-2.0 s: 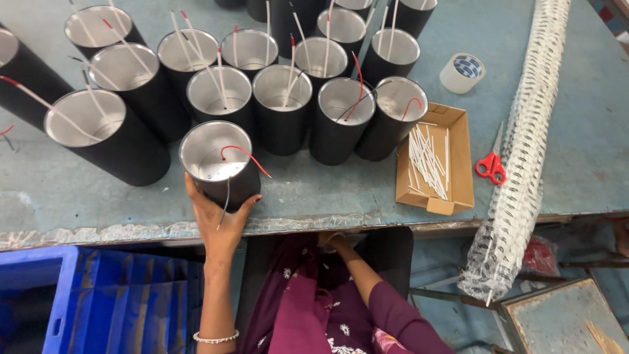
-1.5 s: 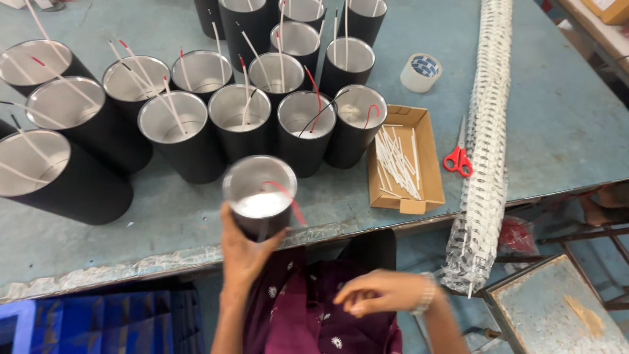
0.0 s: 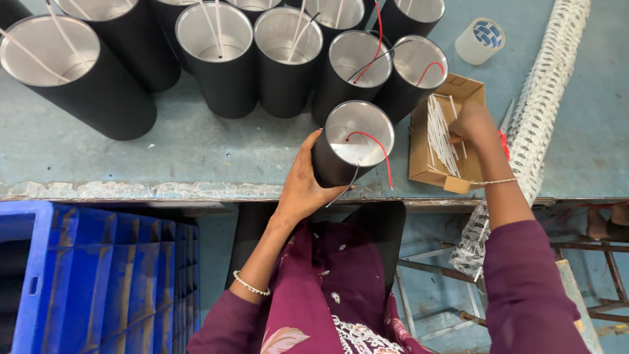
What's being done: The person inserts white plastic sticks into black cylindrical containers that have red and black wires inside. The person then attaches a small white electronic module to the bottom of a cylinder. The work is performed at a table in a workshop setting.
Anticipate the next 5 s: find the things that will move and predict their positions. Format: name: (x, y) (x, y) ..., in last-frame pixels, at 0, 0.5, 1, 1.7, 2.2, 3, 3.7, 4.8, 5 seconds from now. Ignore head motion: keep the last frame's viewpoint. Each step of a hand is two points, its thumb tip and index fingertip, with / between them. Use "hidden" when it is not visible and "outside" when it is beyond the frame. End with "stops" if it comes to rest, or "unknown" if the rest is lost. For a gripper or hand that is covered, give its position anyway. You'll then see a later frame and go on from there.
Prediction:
black cylinder with wires: (352, 144) (350, 146) (356, 168) stops
thin white plastic stick: hidden hidden (453, 194) (302, 222) (304, 222) (426, 197) (435, 157) (451, 220) (463, 201)
thin white plastic stick: hidden hidden hidden (294, 235) (295, 230) (276, 200) (399, 187) (331, 187) (310, 104)
left hand: (349, 187)/(317, 129) (351, 187)/(317, 130) (304, 227)/(303, 203) (302, 241)/(309, 248) (301, 233)/(306, 248) (298, 191)/(323, 183) (359, 181)/(369, 167) (317, 206)/(346, 198) (332, 144)/(353, 128)
right hand: (453, 127)/(464, 128) (445, 125)/(453, 129) (461, 198)/(457, 197) (320, 203)/(320, 202) (312, 221)/(308, 218) (392, 220)/(382, 217) (380, 174)/(385, 167) (392, 210)/(377, 191) (397, 175)/(392, 166)

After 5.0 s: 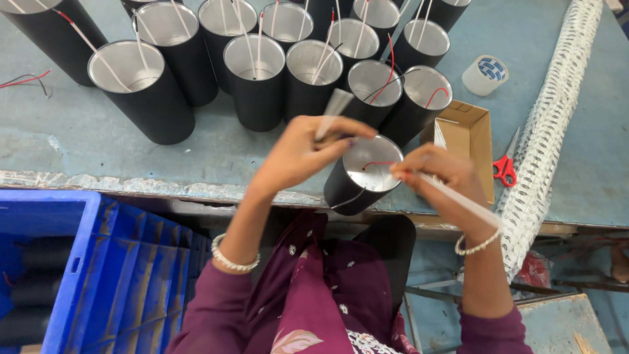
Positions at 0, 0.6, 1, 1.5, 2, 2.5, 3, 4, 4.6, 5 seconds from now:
thin white plastic stick: (457, 199) (511, 129) (510, 97) (500, 107) (477, 125) (476, 122) (421, 134) (384, 147) (378, 153) (378, 153)
thin white plastic stick: (331, 116) (397, 124) (403, 133) (405, 138) (397, 128) (402, 133) (385, 166) (367, 164) (264, 159) (286, 163)
left hand: (347, 148)/(365, 136) (400, 134)/(398, 126) (402, 140)/(401, 134) (397, 144)/(399, 136) (379, 147)/(380, 134) (377, 151)/(377, 143) (372, 157)/(376, 149) (354, 148)/(356, 151) (279, 146)/(305, 129) (290, 147)/(330, 129)
right hand: (401, 177)/(397, 170) (427, 121)/(423, 109) (424, 121)/(427, 112) (419, 130)/(420, 120) (412, 140)/(408, 129) (414, 138)/(410, 126) (386, 153)/(386, 145) (374, 163)/(371, 158) (375, 194)/(385, 164) (358, 199)/(353, 189)

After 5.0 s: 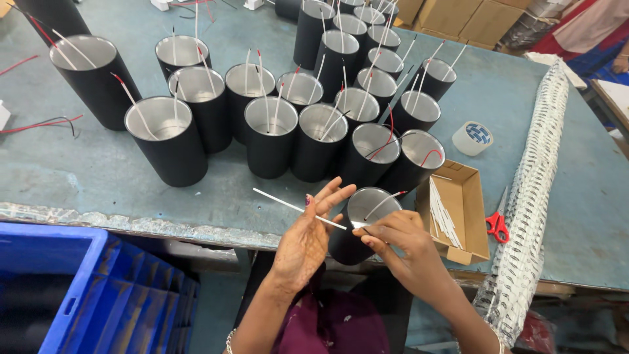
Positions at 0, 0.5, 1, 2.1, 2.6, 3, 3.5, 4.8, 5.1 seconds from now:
thin white plastic stick: (300, 208) (303, 209) (303, 208) (328, 190) (330, 185) (341, 187) (352, 170) (425, 192) (418, 180)
left hand: (305, 195)/(340, 179) (306, 193)/(344, 178) (307, 193)/(348, 182) (365, 196)/(380, 190) (363, 195)/(395, 205) (374, 197)/(393, 218) (384, 202)/(404, 209) (370, 219)/(361, 217) (372, 223)/(368, 221)
right hand: (365, 244)/(360, 234) (363, 249)/(361, 243) (362, 249)/(361, 242) (363, 243)/(356, 222) (365, 238)/(362, 233) (369, 237)/(364, 234) (370, 227)/(367, 232) (407, 200)/(403, 189) (416, 186)/(412, 182)

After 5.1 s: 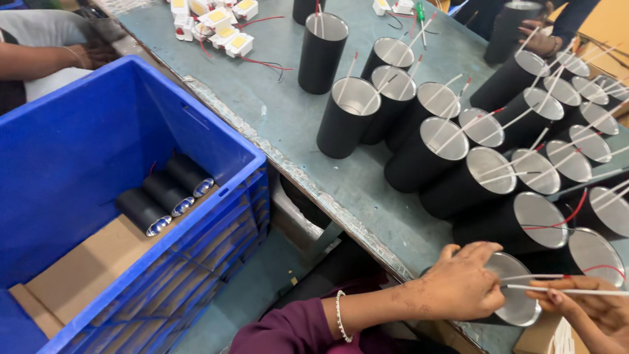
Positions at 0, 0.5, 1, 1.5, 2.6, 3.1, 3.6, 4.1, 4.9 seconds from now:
black cylinder with wires: (496, 289) (496, 289) (506, 294) (519, 296) (462, 248) (377, 161) stops
black cylinder with wires: (516, 224) (516, 224) (516, 224) (516, 224) (516, 224) (522, 232) (516, 256) (526, 261) (526, 261)
thin white plastic stick: (533, 277) (533, 277) (533, 277) (533, 277) hidden (390, 136) (394, 131) stops
thin white plastic stick: (570, 291) (541, 289) (523, 280) hidden hidden (377, 149) (393, 150) stops
left hand: (495, 297)/(486, 293) (488, 273)/(499, 271) (500, 278)/(521, 262) (511, 279)/(534, 261) (466, 285)/(464, 208) (394, 186)/(366, 129) (478, 241)/(485, 207) (523, 259)/(547, 247) (527, 252)/(556, 234)
right hand: (557, 296)/(551, 288) (502, 306)/(501, 300) (500, 292)/(508, 291) (499, 303)/(499, 300) (589, 310)/(608, 294) (513, 246)/(534, 244) (489, 282)/(492, 269) (560, 335)/(569, 350) (542, 335)/(541, 345)

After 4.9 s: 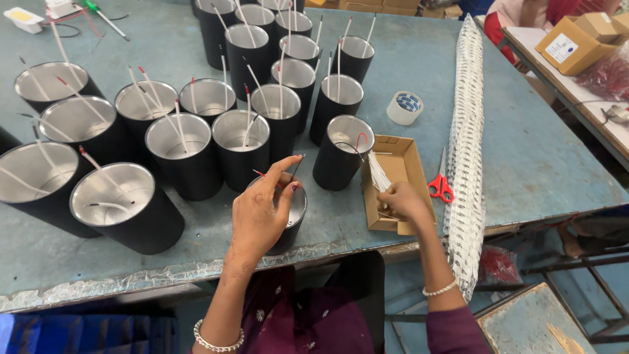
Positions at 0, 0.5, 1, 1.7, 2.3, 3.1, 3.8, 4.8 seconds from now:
thin white plastic stick: (381, 177) (345, 286) hidden hidden hidden (382, 240) (407, 177) (379, 186)
thin white plastic stick: hidden (333, 291) hidden hidden hidden (387, 241) (421, 194) (394, 198)
left hand: (296, 187)/(298, 157) (294, 195)/(293, 161) (293, 192)/(290, 154) (310, 226)/(291, 181) (322, 234)/(314, 224) (317, 213)/(309, 168) (311, 203)/(316, 197) (303, 217)/(304, 203)
right hand: (379, 198)/(384, 204) (347, 324)/(345, 325) (293, 252)/(293, 252) (298, 265)/(298, 260) (294, 239)/(294, 226) (365, 281)/(360, 278) (352, 193)/(347, 181) (327, 208)/(321, 196)

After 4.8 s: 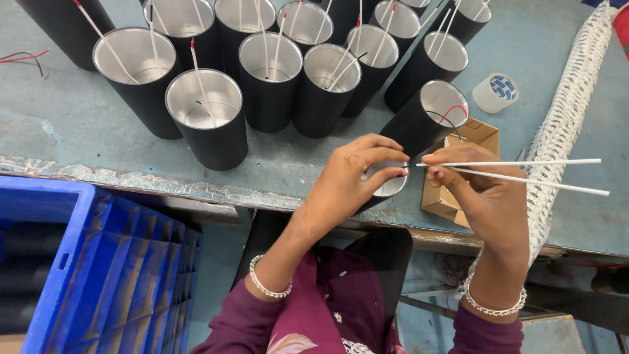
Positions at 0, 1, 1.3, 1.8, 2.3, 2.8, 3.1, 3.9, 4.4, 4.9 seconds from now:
thin white plastic stick: (509, 163) (387, 161) (361, 160) (400, 164) stops
thin white plastic stick: (526, 181) (400, 148) (369, 150) (501, 108) (507, 112) (504, 98) (504, 113) (499, 121) (492, 120) (420, 138)
left hand: (402, 173)/(406, 159) (361, 158)/(369, 147) (374, 138)/(374, 117) (408, 147)/(402, 104) (416, 150)/(417, 129) (407, 151)/(416, 138) (407, 150)/(418, 138) (404, 149)/(418, 140) (390, 164)/(393, 157) (380, 163)/(380, 159)
right hand: (434, 171)/(430, 157) (379, 188)/(373, 182) (364, 184)/(360, 179) (455, 129)/(446, 113) (443, 124)/(445, 115) (435, 127)/(439, 121) (435, 128)/(439, 125) (432, 140)/(435, 131) (427, 148)/(429, 136) (394, 162)/(393, 154)

